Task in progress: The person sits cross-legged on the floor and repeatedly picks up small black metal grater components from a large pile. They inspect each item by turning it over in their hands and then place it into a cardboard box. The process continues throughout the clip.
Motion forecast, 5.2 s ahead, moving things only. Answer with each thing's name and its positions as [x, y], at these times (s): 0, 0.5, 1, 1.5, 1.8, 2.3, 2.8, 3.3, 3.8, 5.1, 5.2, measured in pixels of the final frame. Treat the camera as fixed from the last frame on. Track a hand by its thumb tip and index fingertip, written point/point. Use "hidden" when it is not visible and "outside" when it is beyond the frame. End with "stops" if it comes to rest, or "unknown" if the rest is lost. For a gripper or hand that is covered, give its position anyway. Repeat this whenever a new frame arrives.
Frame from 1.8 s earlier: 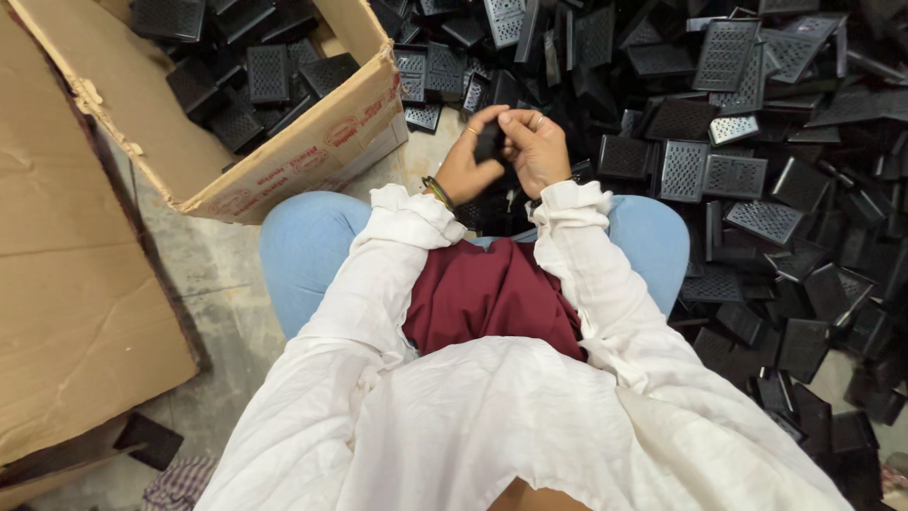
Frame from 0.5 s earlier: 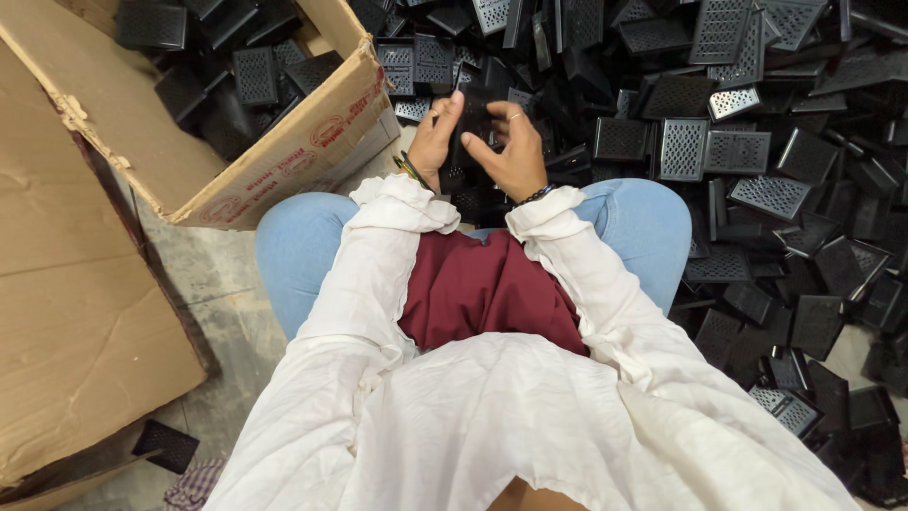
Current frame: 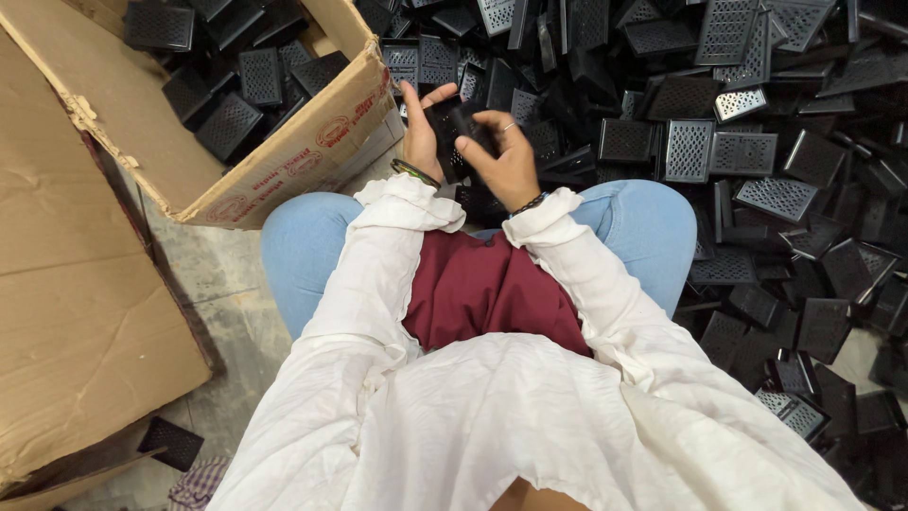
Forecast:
black perforated grater case: [454, 135] [477, 134] [472, 95] hidden hidden hidden hidden hidden hidden hidden hidden
black perforated grater case: hidden hidden hidden hidden hidden [463, 143] [454, 166] [457, 114] [454, 132] [266, 79] [247, 73]
left hand: [403, 88]/[455, 90] [452, 103]/[466, 95] [468, 106]/[473, 99] outside [432, 115]/[419, 101] [437, 107]/[457, 112] [455, 117]/[451, 118] [454, 108]/[461, 111] [408, 91]/[453, 92] [376, 75]/[404, 77] [424, 110]/[431, 112]
right hand: [461, 144]/[474, 119] [460, 141]/[477, 120] [499, 119]/[491, 109] [509, 100]/[520, 85] [491, 93]/[495, 65] [495, 132]/[492, 126] [554, 55]/[561, 26] [455, 140]/[478, 104] [446, 166]/[459, 127] [461, 180]/[461, 135] [462, 170]/[463, 134]

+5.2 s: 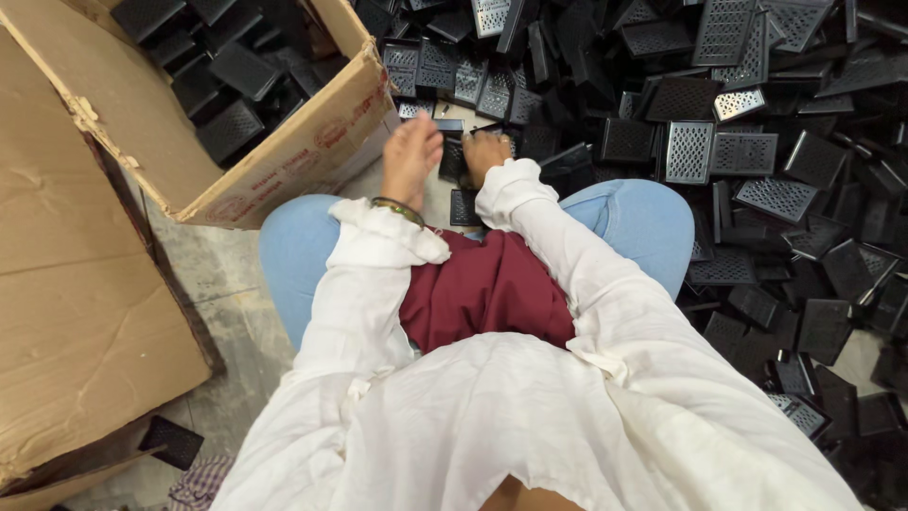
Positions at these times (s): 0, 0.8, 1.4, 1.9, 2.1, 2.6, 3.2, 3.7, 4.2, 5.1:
black perforated grater case: hidden [446, 113] [449, 124] [459, 135] [451, 135] [455, 134] [495, 91] [479, 141] [412, 127] [281, 101]
left hand: [423, 111]/[430, 113] [452, 99]/[431, 70] [427, 95]/[450, 91] [422, 90]/[449, 89] [413, 90]/[439, 83] [454, 103]/[451, 87] [486, 137]/[485, 129] [467, 116]/[461, 127] [263, 17]/[343, 9] [411, 94]/[437, 98]
right hand: [462, 171]/[462, 135] [546, 167]/[572, 124] [457, 152]/[465, 123] [455, 167]/[463, 133] [452, 170]/[458, 135] [463, 159]/[464, 130] [521, 119]/[523, 108] [510, 139]/[509, 123] [586, 102]/[601, 88] [449, 127]/[457, 116]

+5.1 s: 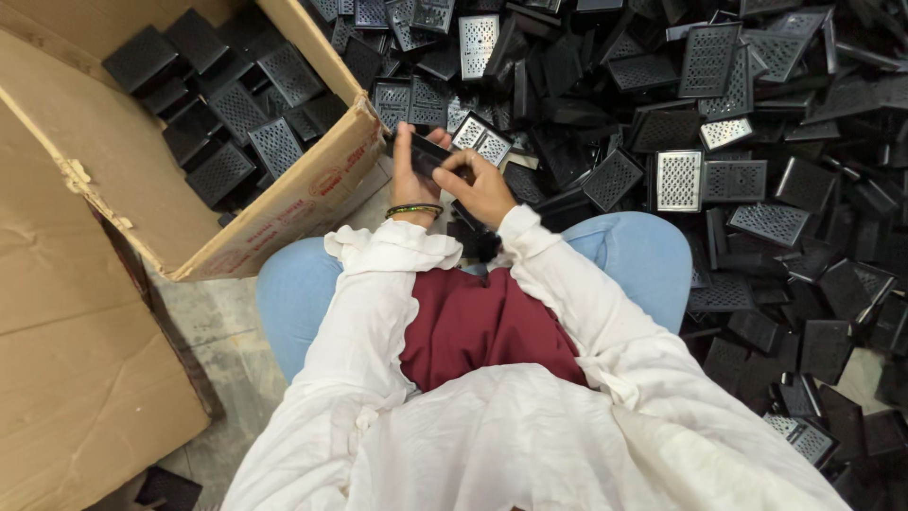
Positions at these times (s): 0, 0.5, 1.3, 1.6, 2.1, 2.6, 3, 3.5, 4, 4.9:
black perforated grater case: [426, 153] [455, 183] [475, 166] [460, 156] [454, 163] [456, 165] [445, 157] [432, 96] [124, 99] [124, 99]
left hand: [403, 130]/[428, 132] [445, 147]/[437, 133] [473, 144]/[477, 153] [458, 140]/[471, 138] [418, 119]/[449, 118] [459, 137]/[453, 122] [425, 127]/[430, 112] [418, 100]/[427, 103] [438, 149]/[442, 146] [434, 136]/[437, 138]
right hand: [441, 162]/[449, 150] [511, 62]/[547, 27] [493, 176]/[491, 144] [471, 176]/[477, 154] [452, 193]/[461, 171] [451, 195]/[457, 169] [481, 170]/[465, 165] [515, 142]/[511, 139] [468, 179]/[468, 148] [508, 138]/[510, 139]

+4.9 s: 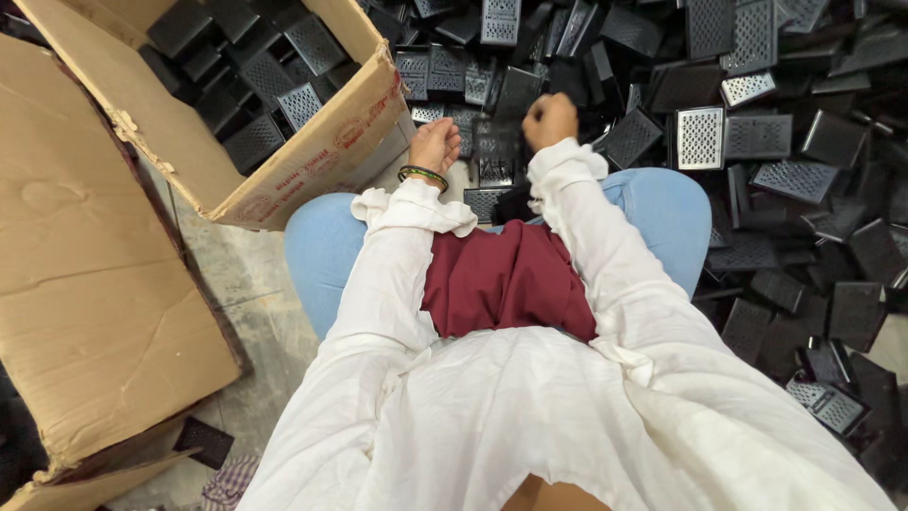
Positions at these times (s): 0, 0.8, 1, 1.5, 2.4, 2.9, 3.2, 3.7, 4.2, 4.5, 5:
black perforated grater case: hidden [446, 141] [441, 146] [439, 148] [464, 155] [467, 134] [458, 142] stops
left hand: [452, 106]/[454, 109] [438, 91]/[426, 78] [434, 93]/[420, 87] [437, 98]/[420, 89] [477, 99]/[483, 115] [439, 87]/[449, 101] [415, 86]/[457, 96] [413, 96]/[450, 98] [412, 95]/[449, 99] [419, 93]/[455, 98] [443, 100]/[447, 98]
right hand: [525, 106]/[527, 107] [577, 61]/[584, 61] [547, 113]/[552, 109] [520, 129]/[508, 105] [515, 105]/[514, 91] [462, 164]/[478, 118] [460, 160]/[465, 129] [460, 161]/[467, 129] [461, 163]/[468, 133] [461, 165]/[470, 135] [480, 150]/[474, 135]

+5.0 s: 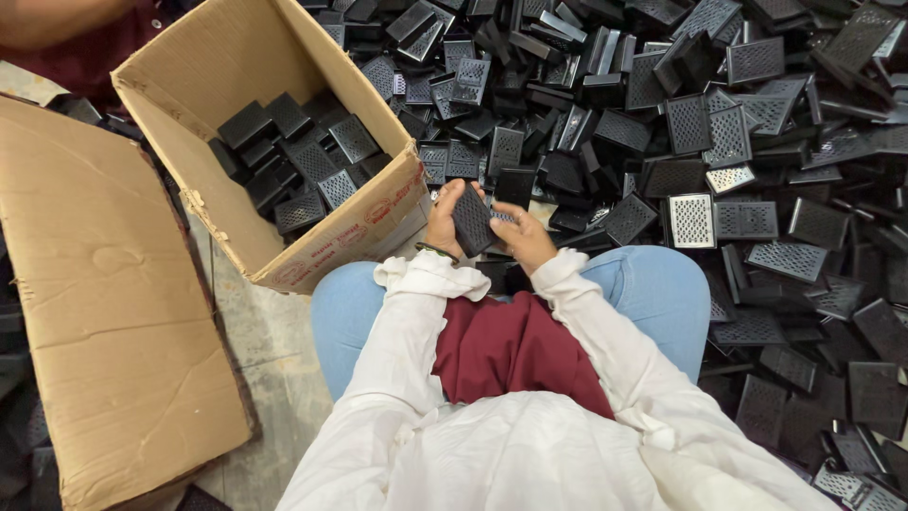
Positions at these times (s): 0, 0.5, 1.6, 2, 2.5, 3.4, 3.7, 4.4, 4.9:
black perforated grater case: [472, 220] [503, 193] [329, 118] stops
black perforated grater case: hidden hidden hidden hidden [484, 223] [489, 188] [476, 220] stops
left hand: [461, 185]/[465, 183] [509, 217]/[506, 208] [465, 187]/[467, 185] [481, 188]/[484, 193] [472, 189]/[476, 184] [476, 198]/[456, 177] [443, 193]/[444, 176] [438, 186]/[462, 184] [478, 196]/[470, 190]
right hand: [493, 228]/[488, 215] [531, 200]/[525, 195] [484, 258]/[479, 255] [543, 174]/[543, 158] [477, 257]/[493, 234] [499, 211]/[515, 184] [470, 238]/[480, 208] [475, 241]/[479, 213] [476, 240]/[481, 215]

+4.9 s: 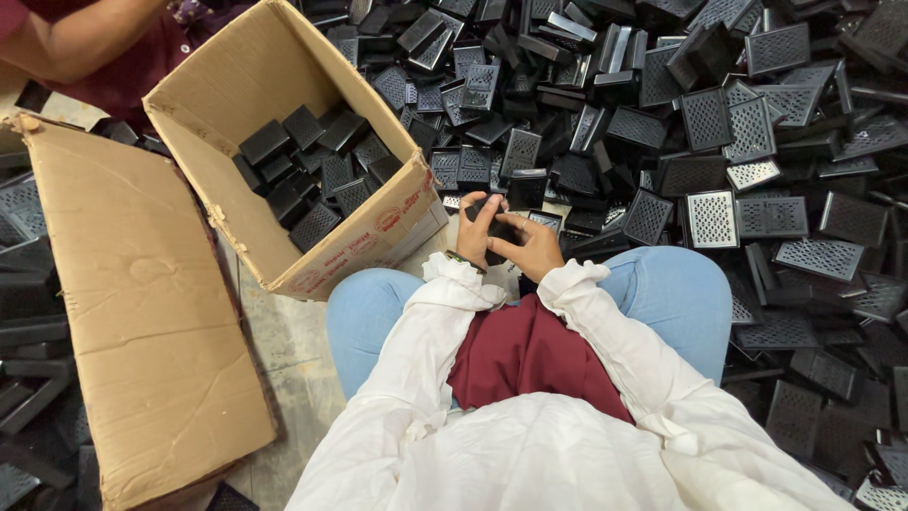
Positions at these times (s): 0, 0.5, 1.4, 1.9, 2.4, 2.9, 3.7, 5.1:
black perforated grater case: [492, 227] [484, 219] [539, 208] [319, 120] [315, 158] stops
black perforated grater case: hidden hidden hidden hidden hidden [471, 221] [498, 219] [498, 221]
left hand: [491, 200]/[483, 195] [464, 183]/[481, 184] [524, 227]/[525, 218] [377, 144]/[411, 140] [477, 189]/[482, 204] [481, 202]/[469, 191] [493, 212]/[488, 222] [469, 189]/[496, 184]
right hand: [490, 245]/[495, 219] [513, 229]/[501, 221] [570, 186]/[561, 187] [501, 254]/[513, 240] [538, 196]/[540, 191] [499, 231]/[506, 207] [498, 240]/[512, 217] [492, 249]/[501, 221]

